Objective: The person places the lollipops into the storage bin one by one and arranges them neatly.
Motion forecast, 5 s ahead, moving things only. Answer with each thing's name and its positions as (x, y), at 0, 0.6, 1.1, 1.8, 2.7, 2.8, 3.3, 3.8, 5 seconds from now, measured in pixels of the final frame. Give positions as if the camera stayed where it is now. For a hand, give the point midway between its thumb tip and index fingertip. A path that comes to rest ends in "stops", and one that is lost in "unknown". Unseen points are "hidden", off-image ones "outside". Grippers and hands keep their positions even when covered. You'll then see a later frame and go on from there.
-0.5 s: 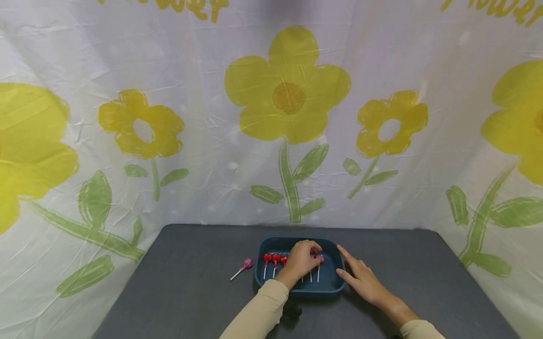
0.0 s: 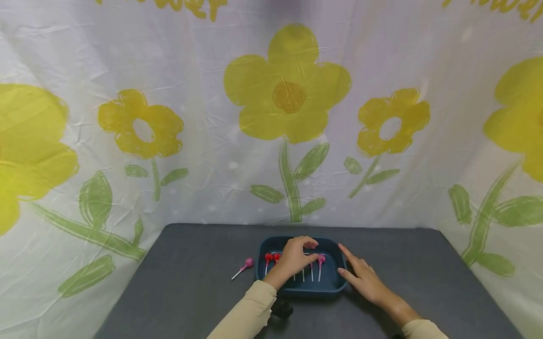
pink lollipop with white stick: (247, 266) (247, 266) (247, 266) (247, 266) (248, 265) (248, 265) (248, 265) (249, 264) (247, 251)
left hand: (313, 249) (291, 240) (258, 238) (247, 254) (248, 258) (248, 258) (249, 261) (249, 260) (248, 248)

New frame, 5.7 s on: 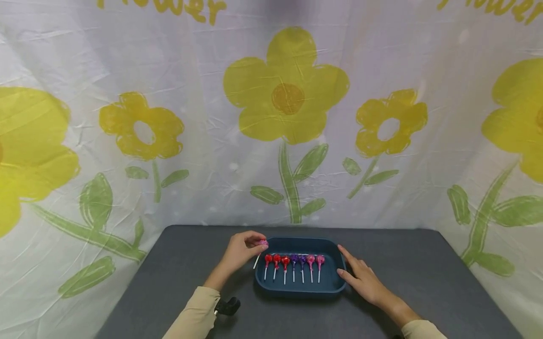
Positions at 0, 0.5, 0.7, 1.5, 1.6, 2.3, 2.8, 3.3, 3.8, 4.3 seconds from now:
pink lollipop with white stick: (262, 248) (276, 248) (280, 247) (303, 250) (306, 251) (315, 255) (320, 256) (324, 257) (328, 261) (329, 263)
left hand: (262, 242) (276, 242) (280, 243) (302, 244) (305, 246) (314, 250) (318, 251) (322, 252) (325, 254) (326, 256)

